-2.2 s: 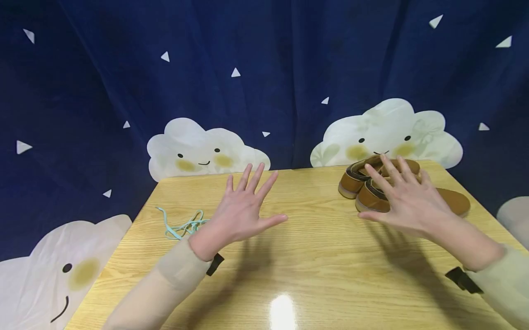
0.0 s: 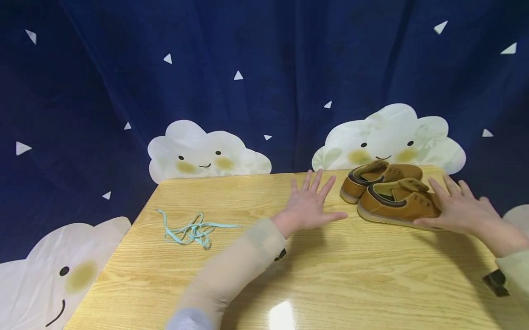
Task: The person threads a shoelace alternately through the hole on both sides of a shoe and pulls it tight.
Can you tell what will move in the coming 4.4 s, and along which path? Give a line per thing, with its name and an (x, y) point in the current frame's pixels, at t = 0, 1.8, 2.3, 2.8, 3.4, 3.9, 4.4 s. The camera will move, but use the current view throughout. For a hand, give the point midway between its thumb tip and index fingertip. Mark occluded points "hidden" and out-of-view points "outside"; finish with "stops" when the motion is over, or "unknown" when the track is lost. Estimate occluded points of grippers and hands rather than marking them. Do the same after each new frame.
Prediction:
brown leather shoe: (410, 205) (410, 205) (413, 205) (412, 207) (409, 208) (392, 201) (355, 197)

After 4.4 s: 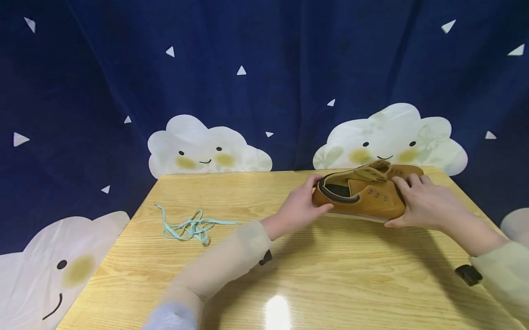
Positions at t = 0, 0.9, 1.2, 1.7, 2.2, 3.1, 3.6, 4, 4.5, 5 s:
brown leather shoe: (368, 196) (318, 208) (308, 214) (302, 219) stops
light blue shoelace: (193, 226) (193, 226) (193, 226) (193, 226) (193, 226) (193, 226) (193, 226) (193, 226) (209, 225) (201, 238)
left hand: (330, 192) (283, 204) (274, 209) (272, 212) (271, 211) (267, 208) (203, 200) (189, 204) (225, 224) (221, 228)
right hand: (390, 203) (342, 212) (333, 221) (325, 230) (324, 229) (325, 222) stops

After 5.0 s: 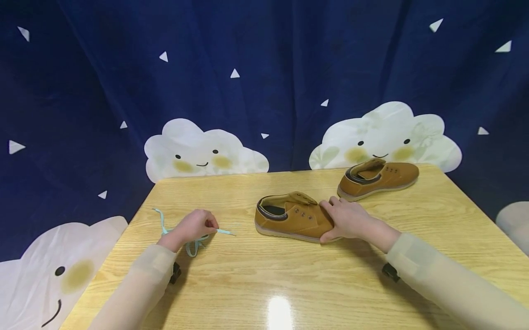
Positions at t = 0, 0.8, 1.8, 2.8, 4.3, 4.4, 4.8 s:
light blue shoelace: (198, 240) (198, 226) (187, 226) (203, 233) (214, 235) stops
left hand: (219, 230) (213, 193) (274, 187) (294, 209) (312, 227) stops

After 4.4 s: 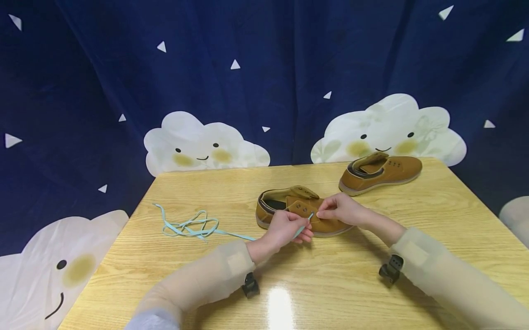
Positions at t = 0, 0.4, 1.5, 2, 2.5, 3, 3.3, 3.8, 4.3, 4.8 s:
light blue shoelace: (215, 231) (216, 231) (218, 232) (219, 232) (222, 232) (252, 236) (255, 234) (259, 231) (268, 228) (275, 230)
left hand: (313, 224) (315, 221) (317, 219) (317, 220) (310, 215) (298, 196) (299, 204) stops
right hand: (320, 216) (320, 216) (318, 213) (314, 213) (315, 212) (318, 210) (318, 208) (335, 198) (355, 181) (374, 172)

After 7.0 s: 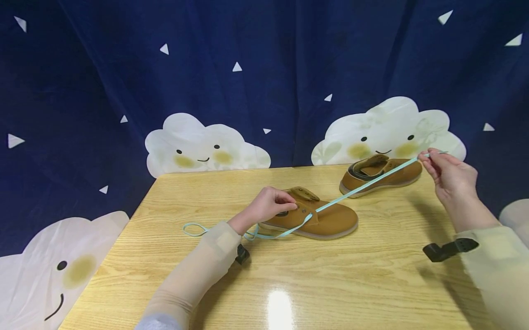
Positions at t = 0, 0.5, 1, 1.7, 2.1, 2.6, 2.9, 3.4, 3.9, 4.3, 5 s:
left hand: (299, 207) (299, 207) (299, 207) (299, 205) (302, 184) (310, 190) stops
right hand: (430, 151) (446, 142) (453, 139) (451, 135) (452, 127) (407, 146) (371, 164) (335, 190) (319, 204) (317, 200) (317, 194)

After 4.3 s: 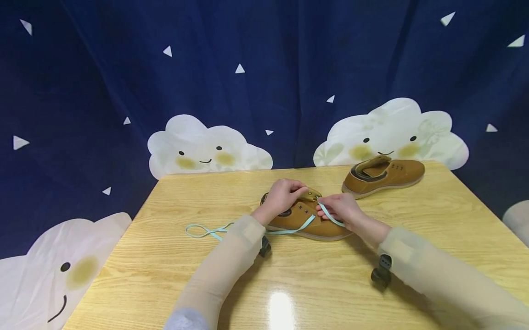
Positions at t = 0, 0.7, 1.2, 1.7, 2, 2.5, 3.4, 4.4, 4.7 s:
right hand: (320, 202) (319, 196) (320, 197) (321, 196) (321, 198) (321, 187) (370, 133) (409, 121) (405, 124)

